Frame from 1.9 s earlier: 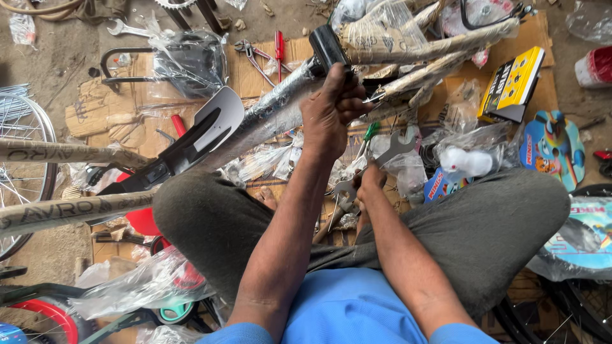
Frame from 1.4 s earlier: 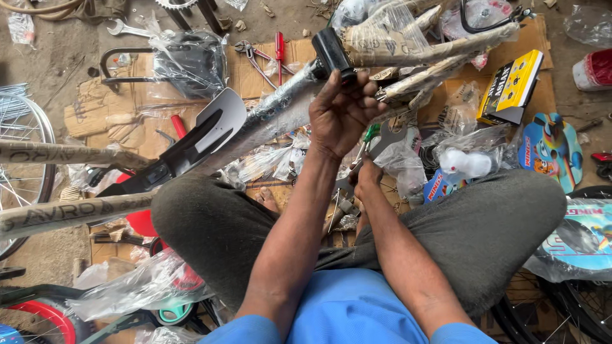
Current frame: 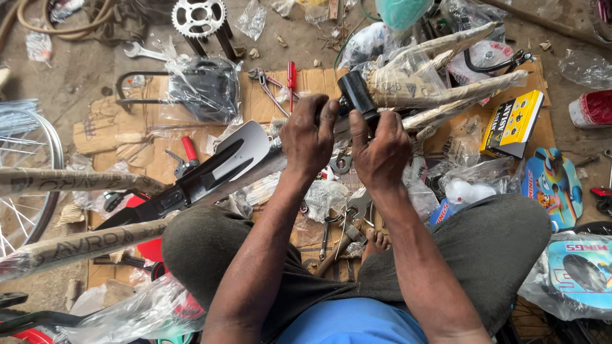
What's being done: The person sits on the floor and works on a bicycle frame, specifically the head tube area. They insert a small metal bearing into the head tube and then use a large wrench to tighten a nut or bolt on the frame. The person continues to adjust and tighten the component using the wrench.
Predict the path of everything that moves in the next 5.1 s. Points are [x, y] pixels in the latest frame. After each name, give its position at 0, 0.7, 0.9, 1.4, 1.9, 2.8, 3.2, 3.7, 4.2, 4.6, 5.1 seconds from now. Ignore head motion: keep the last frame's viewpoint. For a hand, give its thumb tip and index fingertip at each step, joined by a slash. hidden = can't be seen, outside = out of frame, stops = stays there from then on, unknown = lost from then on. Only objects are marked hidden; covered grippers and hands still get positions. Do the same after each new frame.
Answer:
wrapped bicycle frame: [296, 143] [307, 136] [306, 137] [303, 136] [301, 135] [304, 134] [309, 144] [308, 141] [311, 141] [309, 136] [309, 130]
left hand: [333, 103]/[325, 101] [352, 115]/[395, 118] [362, 118]/[404, 109] [382, 118]/[387, 124] [363, 110]/[368, 125] [367, 112]/[370, 125] [338, 122]/[331, 122] [335, 112]/[325, 113] [335, 115]/[324, 114] [324, 110]/[321, 112] [328, 113]/[321, 111]
right hand: [355, 116]/[374, 125] [399, 70]/[413, 52] [395, 73]/[406, 55] [399, 70]/[409, 57] [398, 66]/[409, 53] [410, 63]/[417, 55] [349, 122]/[379, 119] [400, 105]/[387, 115] [377, 154]/[381, 143] [345, 179]/[348, 179] [338, 163]/[341, 166]

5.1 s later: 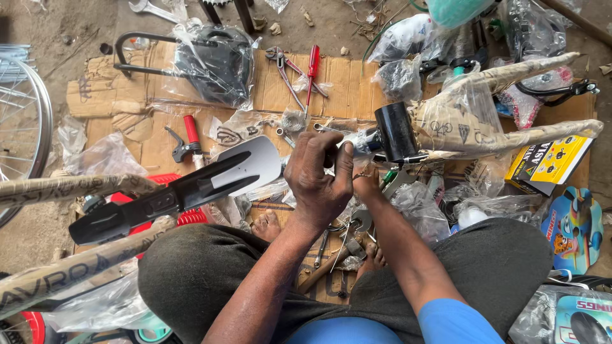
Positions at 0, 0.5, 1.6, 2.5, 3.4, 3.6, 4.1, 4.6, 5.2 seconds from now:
wrapped bicycle frame: [320, 158] [314, 163] [334, 170] [313, 172] stops
flat dark steel spanner: hidden hidden [403, 204] [416, 167] [421, 146] [423, 145] [424, 152] [424, 152] [429, 146]
left hand: [346, 142]/[339, 139] [352, 156]/[342, 146] [404, 212]/[408, 200] [417, 148]/[417, 135] [416, 149]/[420, 134] [418, 150]/[422, 136] [416, 149]/[423, 140] [414, 151]/[423, 140] [411, 145]/[423, 136]
right hand: [347, 165]/[349, 167] [360, 188]/[363, 181] [404, 204]/[397, 206] [396, 203]/[421, 186] [389, 167]/[421, 155] [392, 165]/[420, 152] [390, 167]/[421, 155] [395, 162]/[421, 155] [415, 156]/[415, 150]

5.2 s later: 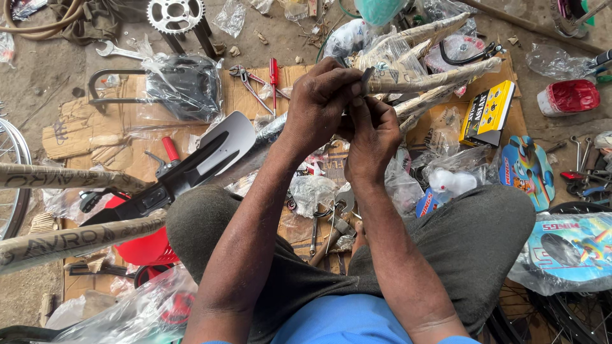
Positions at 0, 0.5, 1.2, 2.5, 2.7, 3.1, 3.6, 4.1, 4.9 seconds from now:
flat dark steel spanner: [366, 81] [366, 84] [366, 80] [364, 84] [364, 83] [367, 80] [364, 76] [384, 91] [379, 82]
left hand: [354, 86]/[360, 76] [357, 88]/[361, 78] [356, 87]/[361, 76] [354, 89]/[361, 76] [353, 88]/[360, 77] [357, 86]/[362, 77] [354, 87]/[357, 79] [349, 70]/[341, 63] [340, 79]/[332, 66]
right hand: [361, 100]/[361, 99] [348, 108]/[364, 96] [350, 103]/[362, 97] [347, 106]/[362, 98] [346, 107]/[363, 95] [356, 100]/[363, 101] [372, 90]/[374, 82] [363, 100]/[351, 109] [358, 143]/[359, 151]

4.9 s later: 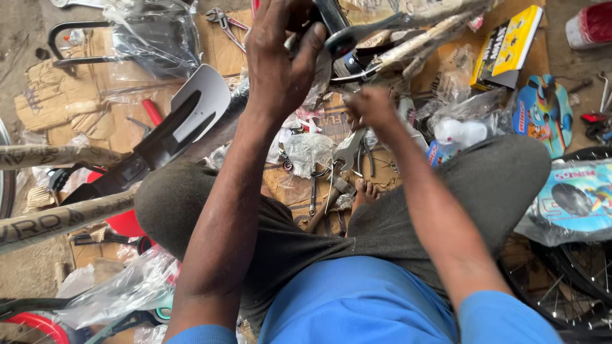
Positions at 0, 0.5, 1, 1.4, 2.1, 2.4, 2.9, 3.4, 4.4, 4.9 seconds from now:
large silver double-ended wrench: [355, 141] [354, 140] [355, 144] [368, 109] [369, 82] [403, 52] outside [377, 95] [348, 85] [448, 24]
left hand: [318, 22]/[306, 3] [310, 53]/[303, 50] [322, 68]/[307, 79] [322, 74]/[313, 82] [326, 64]/[316, 71] [328, 65]/[318, 75] outside [325, 77]/[317, 72] [329, 65]/[316, 70] [335, 73]/[327, 75]
right hand: [352, 99]/[354, 109] [353, 133]/[370, 119] [353, 148]/[347, 145] [366, 112]/[359, 128] [355, 80]/[352, 91] [395, 56]/[411, 60] [352, 15]/[383, 18] [369, 102]/[366, 108] [340, 91]/[338, 96] [430, 57]/[445, 28]

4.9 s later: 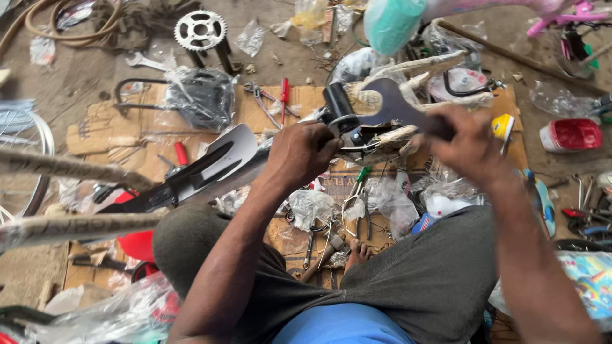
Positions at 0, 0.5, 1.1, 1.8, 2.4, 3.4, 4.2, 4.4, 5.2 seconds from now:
wrapped bicycle frame: [285, 141] [288, 143] [294, 141] [295, 142] [295, 141] [294, 139] [297, 139] [299, 138] [301, 136]
large silver double-ended wrench: [426, 121] [336, 171] [277, 152] [272, 145] [276, 152] [271, 133] [272, 140] [274, 142] [276, 150]
flat dark steel spanner: [354, 121] [354, 121] [376, 120] [374, 122] stops
left hand: [340, 144]/[334, 146] [324, 200]/[312, 170] [283, 153]/[271, 167] [303, 143]/[281, 154] [302, 149]/[281, 161] [306, 136]/[284, 145] [309, 141]/[288, 146] [308, 142]/[288, 146] [299, 150]/[279, 161]
right hand: [416, 142]/[429, 122] [323, 176]/[319, 179] [386, 126]/[379, 128] [377, 125]/[374, 127] stops

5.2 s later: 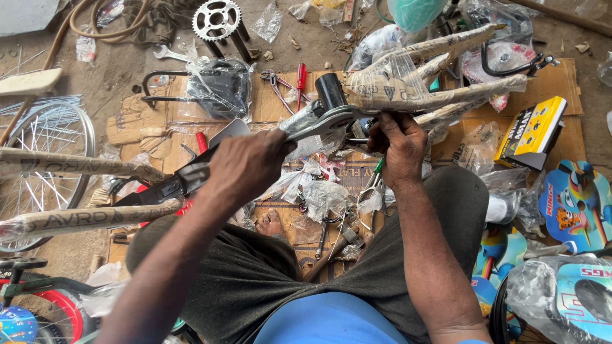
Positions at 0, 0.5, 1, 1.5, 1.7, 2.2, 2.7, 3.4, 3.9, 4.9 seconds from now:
large silver double-ended wrench: [268, 145] [356, 150] [351, 166] [327, 192] [337, 189] [336, 221] [329, 210] [320, 195] [325, 195] [342, 195]
flat dark steel spanner: [366, 113] [366, 150] [365, 153] hidden hidden hidden hidden hidden hidden hidden
small round bearing cup: hidden hidden hidden hidden hidden hidden hidden [452, 115] [399, 129] [341, 153]
left hand: [292, 145]/[273, 156] [374, 155]/[374, 161] [361, 173]/[357, 178] [336, 219]/[340, 204] [352, 206]/[353, 198] [349, 248]/[349, 238] [331, 235]/[329, 225] [321, 217]/[318, 206] [347, 142]/[349, 142] [322, 146]/[338, 153]
right hand: [385, 116]/[380, 119] [367, 172]/[356, 174] [374, 151]/[364, 159] [421, 139]/[402, 146] [491, 150]/[479, 150] [464, 101]/[467, 100] [448, 102]/[453, 95] [468, 112]/[452, 113] [418, 113]/[399, 127] [359, 169]/[356, 152]

